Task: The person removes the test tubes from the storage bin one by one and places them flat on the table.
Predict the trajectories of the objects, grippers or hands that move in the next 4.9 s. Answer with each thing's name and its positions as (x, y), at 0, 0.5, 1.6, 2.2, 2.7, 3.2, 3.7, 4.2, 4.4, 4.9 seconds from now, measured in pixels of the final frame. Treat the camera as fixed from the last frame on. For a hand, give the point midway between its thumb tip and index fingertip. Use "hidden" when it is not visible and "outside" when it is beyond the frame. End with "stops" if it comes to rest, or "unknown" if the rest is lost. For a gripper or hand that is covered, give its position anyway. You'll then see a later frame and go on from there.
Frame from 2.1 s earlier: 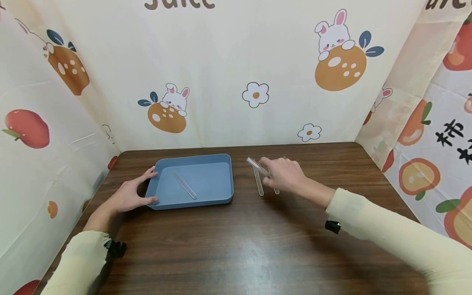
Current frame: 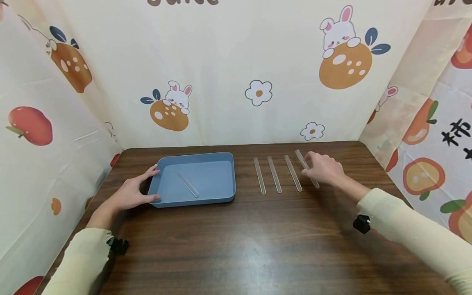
right hand: (306, 166) (309, 169) (311, 169) (312, 169) (313, 166) (311, 162) (303, 157) (293, 154) (289, 153) (276, 152)

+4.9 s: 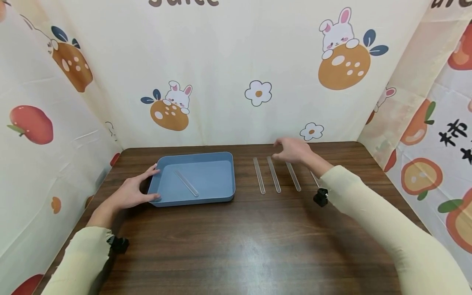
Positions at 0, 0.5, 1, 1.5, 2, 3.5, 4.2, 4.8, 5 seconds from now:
right hand: (275, 152) (262, 151) (250, 151) (239, 150) (224, 147) (189, 161) (182, 171) (180, 176) (180, 178)

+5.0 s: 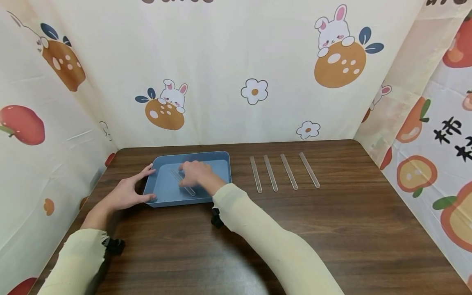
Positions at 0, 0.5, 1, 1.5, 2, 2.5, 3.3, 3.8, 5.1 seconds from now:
clear glass test tube: (184, 183) (184, 184) (184, 183) (184, 183) (187, 180) (192, 176) (199, 174) (206, 177) (229, 175)
right hand: (176, 177) (177, 182) (178, 183) (178, 183) (182, 177) (186, 175) (194, 175) (202, 177) (226, 175)

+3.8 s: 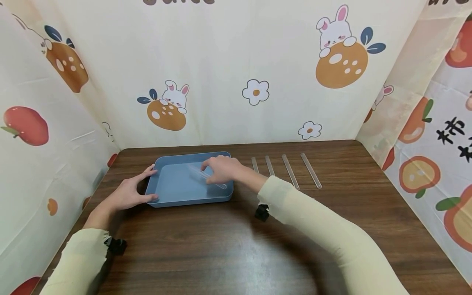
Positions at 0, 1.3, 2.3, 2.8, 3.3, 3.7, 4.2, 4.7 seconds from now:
clear glass test tube: (207, 177) (230, 175) (251, 171) (261, 170) (275, 169) (286, 166) (299, 162) (314, 160)
right hand: (203, 177) (227, 176) (248, 170) (257, 170) (274, 168) (285, 165) (298, 162) (313, 159)

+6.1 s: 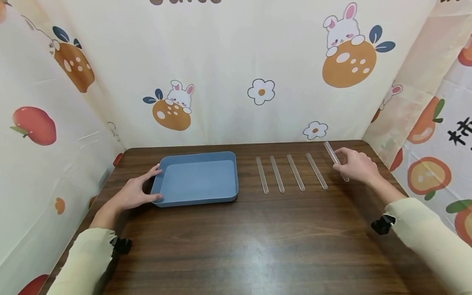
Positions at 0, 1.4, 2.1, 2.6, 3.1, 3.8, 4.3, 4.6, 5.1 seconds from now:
right hand: (337, 159) (336, 167) (335, 167) (337, 167) (339, 164) (336, 159) (327, 156) (320, 156) (309, 153)

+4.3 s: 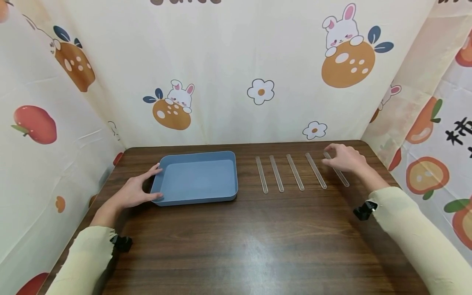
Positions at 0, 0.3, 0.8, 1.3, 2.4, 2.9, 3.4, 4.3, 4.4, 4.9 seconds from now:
right hand: (326, 156) (319, 155) (308, 153) (294, 151) (264, 154) (246, 157) (232, 163) (206, 183) (204, 184) (195, 192)

